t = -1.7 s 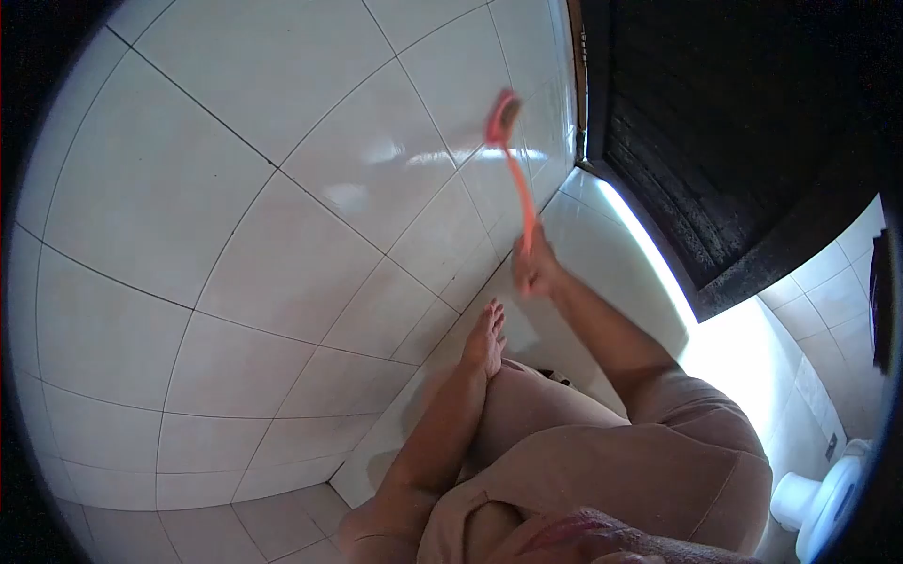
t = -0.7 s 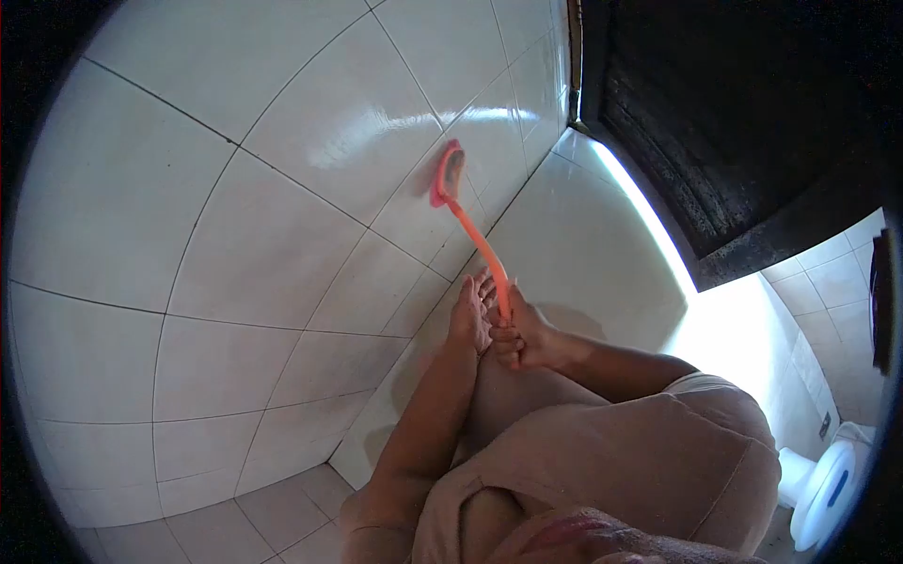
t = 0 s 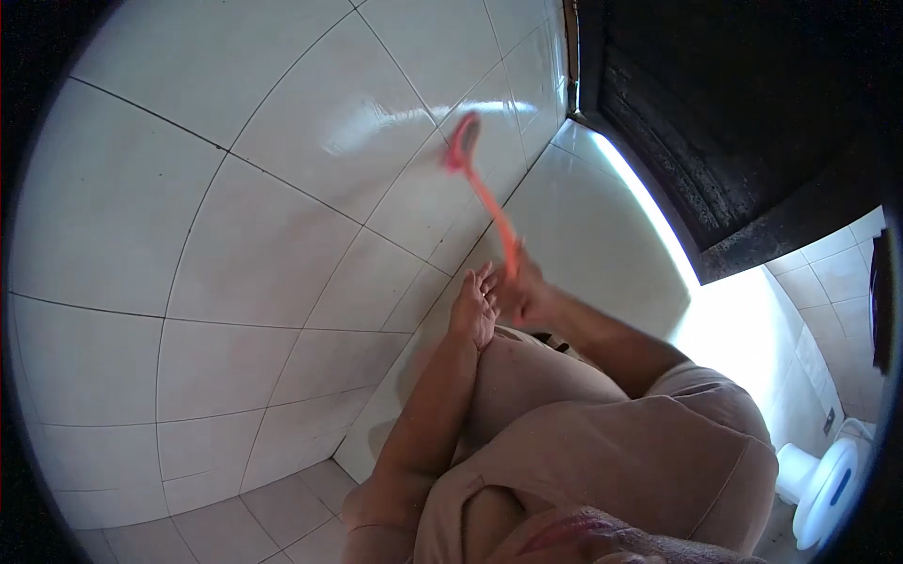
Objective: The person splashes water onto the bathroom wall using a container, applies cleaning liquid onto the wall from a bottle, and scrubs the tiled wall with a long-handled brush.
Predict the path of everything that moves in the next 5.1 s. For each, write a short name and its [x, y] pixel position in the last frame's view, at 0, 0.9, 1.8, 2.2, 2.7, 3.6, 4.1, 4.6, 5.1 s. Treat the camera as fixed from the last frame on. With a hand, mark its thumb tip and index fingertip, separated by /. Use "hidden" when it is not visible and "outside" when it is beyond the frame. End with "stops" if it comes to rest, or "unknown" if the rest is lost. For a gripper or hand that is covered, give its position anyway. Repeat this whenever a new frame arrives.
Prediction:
long-handled orange-pink scrub brush: [488, 199] [517, 165] [519, 83] [535, 54] outside [579, 7] [543, 90] [526, 168] [531, 14]
left hand: [471, 269]/[488, 267] [468, 271]/[493, 267] [476, 272]/[501, 267] [480, 269]/[503, 265] [489, 263]/[512, 262] [570, 125]/[553, 120] [570, 135]/[564, 151] [557, 213]/[554, 219] [548, 70]/[539, 57]
right hand: [522, 242]/[509, 280] [539, 195]/[527, 230] [546, 124]/[519, 151] [570, 95]/[555, 126] outside/[579, 15] [587, 22]/[574, 44] [573, 134]/[555, 152] [568, 200]/[559, 229] [554, 54]/[531, 75]

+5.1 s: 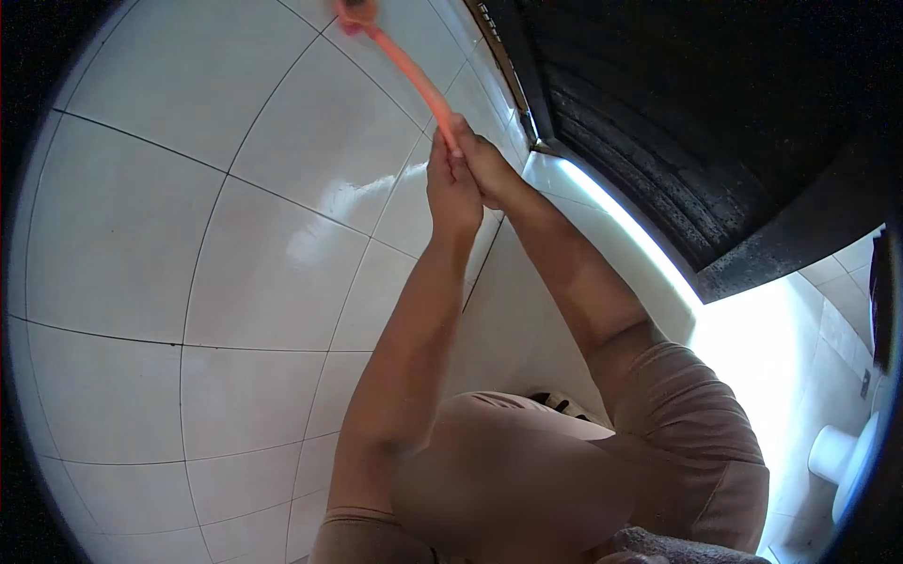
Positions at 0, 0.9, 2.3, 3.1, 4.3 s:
long-handled orange-pink scrub brush: [416, 78] [532, 186] [503, 259] [478, 262] [405, 256]
left hand: [453, 146]/[444, 128] [512, 251]/[500, 237] [509, 302]/[513, 297] [391, 407]/[394, 382] [405, 430]/[411, 408]
right hand: [458, 119]/[442, 153] [544, 186]/[536, 212] [515, 269]/[501, 296] [483, 269]/[481, 276] [420, 306]/[414, 309]

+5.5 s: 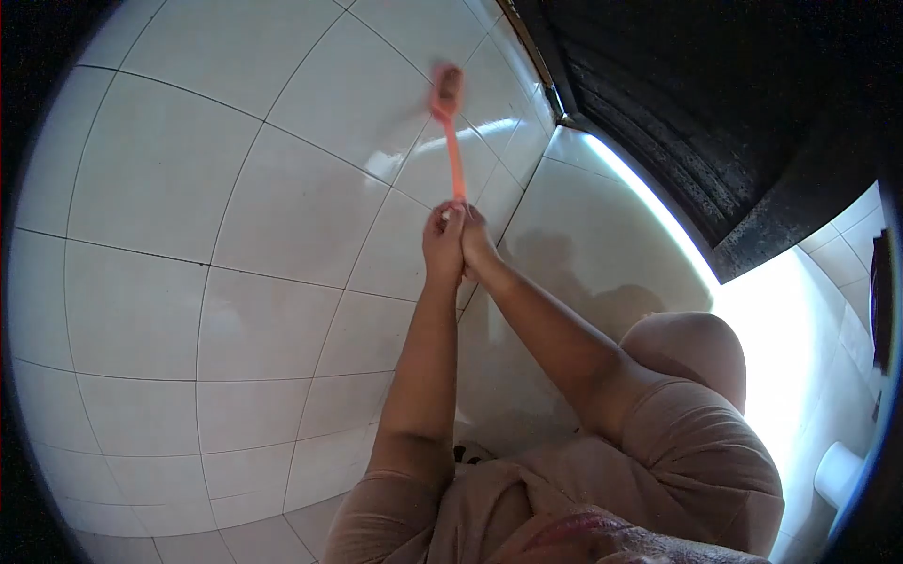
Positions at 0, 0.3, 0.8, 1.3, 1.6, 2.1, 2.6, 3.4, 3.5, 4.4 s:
long-handled orange-pink scrub brush: [454, 157] [496, 218] [458, 144] [434, 117] [510, 200] [459, 156] [391, 176] [411, 237] [453, 269] [462, 257]
left hand: [458, 208]/[462, 208] [493, 243]/[496, 246] [464, 196]/[460, 197] [452, 174]/[451, 170] [500, 226]/[493, 227] [461, 214]/[458, 209] [418, 249]/[417, 240] [422, 312]/[418, 304] [448, 317]/[448, 310] [474, 325]/[470, 327]
right hand: [455, 203]/[441, 211] [487, 240]/[473, 244] [462, 187]/[443, 204] [453, 157]/[436, 180] [508, 215]/[484, 226] [475, 195]/[446, 212] [427, 223]/[407, 251] [430, 295]/[405, 312] [457, 304]/[432, 320] [464, 270]/[460, 286]

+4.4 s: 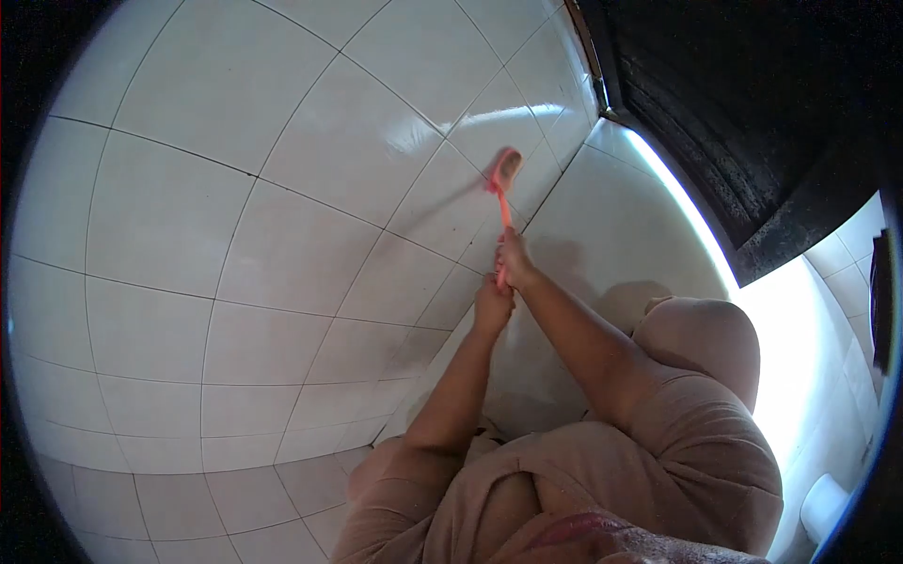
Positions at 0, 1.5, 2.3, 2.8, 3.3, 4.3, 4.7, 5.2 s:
long-handled orange-pink scrub brush: [505, 213] [492, 189] [414, 190] [492, 257] [438, 228] [456, 294] [399, 263] [381, 266]
left hand: [509, 279]/[503, 282] [494, 268]/[493, 271] [459, 289]/[465, 287] [498, 317]/[501, 323] [459, 315]/[458, 309] [459, 356]/[466, 361] [424, 347]/[428, 344] [410, 355]/[419, 362]
right hand: [505, 226]/[499, 241] [489, 201]/[485, 217] [438, 222]/[435, 239] [492, 270]/[488, 284] [447, 257]/[446, 278] [457, 307]/[455, 322] [407, 295]/[413, 306] [382, 304]/[388, 316]

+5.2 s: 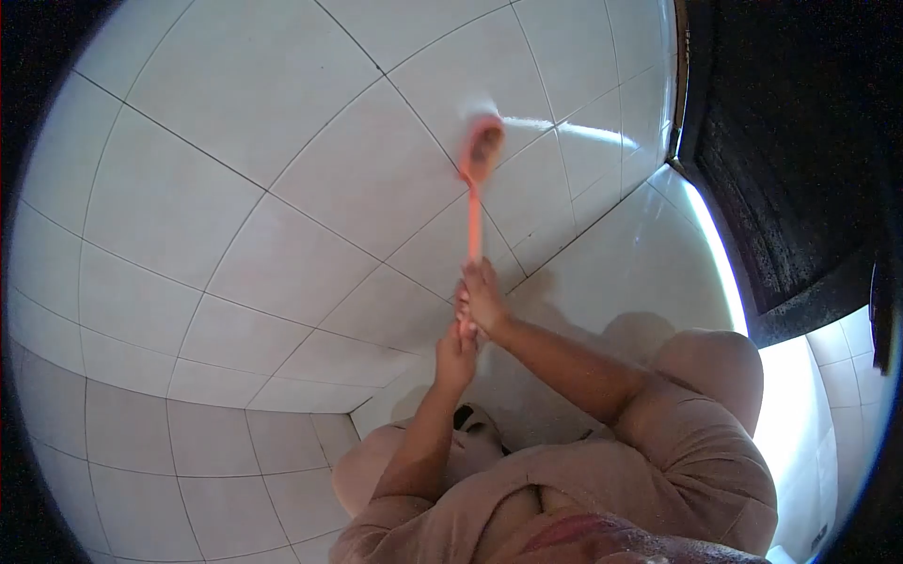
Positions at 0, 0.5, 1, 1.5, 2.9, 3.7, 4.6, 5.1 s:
long-handled orange-pink scrub brush: [476, 221] [516, 292] [449, 228] [492, 273] [586, 213] [636, 188] [644, 171] [642, 189]
left hand: [474, 325]/[475, 335] [509, 356]/[507, 356] [463, 332]/[464, 320] [479, 347]/[479, 354] [578, 285]/[571, 285] [622, 233]/[611, 239] [634, 211]/[619, 216] [624, 218]/[611, 218]
right hand: [471, 260]/[468, 276] [514, 305]/[509, 317] [453, 273]/[452, 289] [483, 294]/[480, 304] [584, 234]/[570, 247] [631, 195]/[620, 203] [636, 177]/[627, 186] [641, 190]/[627, 194]

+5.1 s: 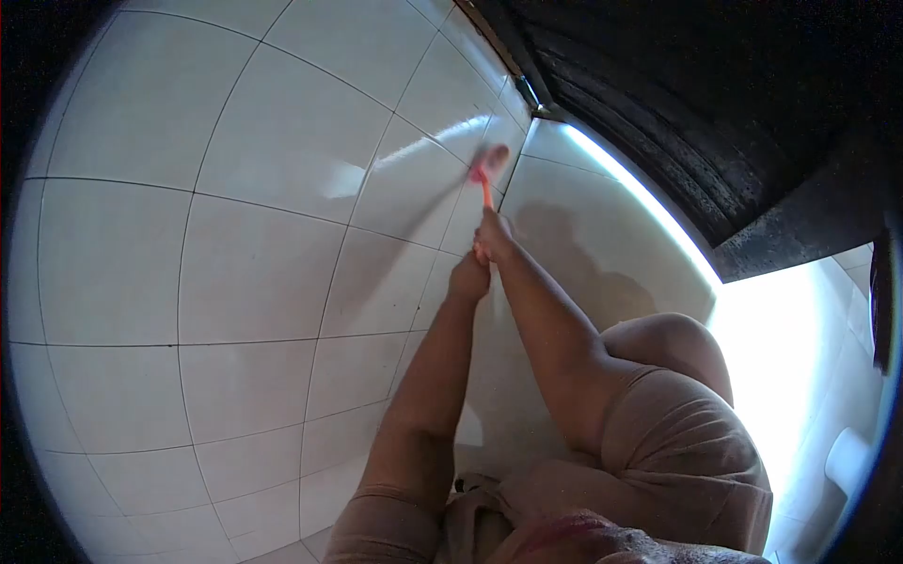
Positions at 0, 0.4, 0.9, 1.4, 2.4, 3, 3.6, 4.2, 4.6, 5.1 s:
long-handled orange-pink scrub brush: [488, 196] [431, 136] [434, 115] [448, 142] [401, 252] [363, 318] [297, 371] [332, 395] [392, 400] [328, 383]
left hand: [482, 250]/[474, 254] [449, 221]/[446, 221] [452, 198]/[452, 197] [449, 220]/[447, 227] [422, 339]/[421, 337] [403, 402]/[406, 398] [358, 443]/[373, 441] [379, 462]/[392, 458] [438, 451]/[443, 435] [388, 444]/[405, 440]
right hand: [487, 199]/[475, 215] [434, 162]/[434, 177] [436, 137]/[436, 156] [446, 155]/[438, 175] [408, 271]/[404, 290] [379, 346]/[385, 356] [306, 405]/[319, 421] [346, 420]/[354, 433] [403, 424]/[414, 421] [342, 420]/[353, 424]

